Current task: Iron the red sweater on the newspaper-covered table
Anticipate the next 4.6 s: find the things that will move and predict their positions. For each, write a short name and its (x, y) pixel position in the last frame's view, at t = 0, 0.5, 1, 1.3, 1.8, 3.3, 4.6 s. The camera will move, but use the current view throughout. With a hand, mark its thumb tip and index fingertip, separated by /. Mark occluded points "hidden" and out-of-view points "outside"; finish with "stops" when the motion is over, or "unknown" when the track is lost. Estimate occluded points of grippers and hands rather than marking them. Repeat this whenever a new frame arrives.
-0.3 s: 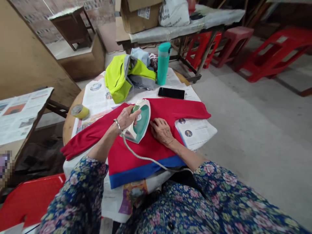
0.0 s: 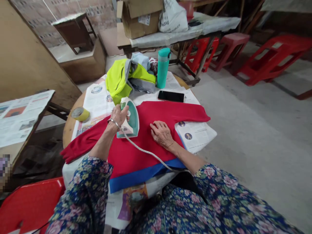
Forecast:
teal and white clothes iron: (128, 118) (116, 148) (129, 139) (113, 132) (130, 150) (114, 139) (127, 130)
left hand: (128, 107)/(128, 110) (118, 135)/(113, 142) (131, 128)/(128, 132) (113, 119)/(110, 122) (134, 138)/(130, 141) (114, 123)/(109, 130) (129, 119)/(126, 122)

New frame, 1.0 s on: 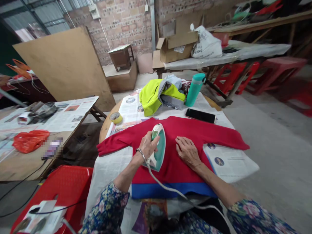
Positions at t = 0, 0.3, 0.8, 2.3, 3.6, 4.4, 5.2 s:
teal and white clothes iron: (156, 148) (142, 137) (156, 158) (143, 144) (155, 139) (162, 155) (146, 144)
left hand: (159, 137)/(156, 140) (144, 126)/(141, 128) (162, 147)/(157, 149) (145, 130)/(140, 134) (158, 128)/(155, 131) (167, 145)/(162, 148) (150, 133)/(144, 137)

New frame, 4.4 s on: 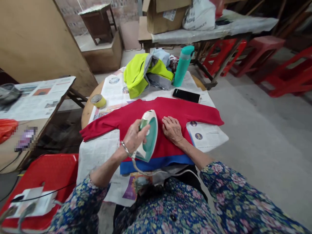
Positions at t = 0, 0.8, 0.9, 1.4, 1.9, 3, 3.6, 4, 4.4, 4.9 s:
teal and white clothes iron: (147, 135) (131, 127) (136, 137) (128, 118) (149, 127) (131, 160) (135, 154) (130, 146) (140, 138) (144, 137)
left hand: (151, 126)/(146, 129) (134, 116)/(129, 120) (139, 125)/(134, 130) (128, 105)/(127, 108) (152, 118)/(149, 121) (135, 150)/(129, 159) (137, 143)/(133, 155) (129, 127)/(126, 139) (142, 120)/(138, 132) (122, 111)/(121, 110)

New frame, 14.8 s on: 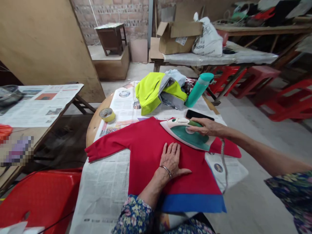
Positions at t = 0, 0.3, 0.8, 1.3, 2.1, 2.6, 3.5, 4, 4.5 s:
teal and white clothes iron: (188, 133) (175, 122) (192, 131) (165, 128) (151, 129) (118, 133) (143, 143) (164, 138) (189, 131)
right hand: (185, 128)/(188, 126) (169, 119)/(175, 118) (188, 126)/(193, 127) (160, 127)/(168, 124) (145, 130)/(152, 124) (114, 136)/(117, 128) (143, 143)/(146, 136) unknown

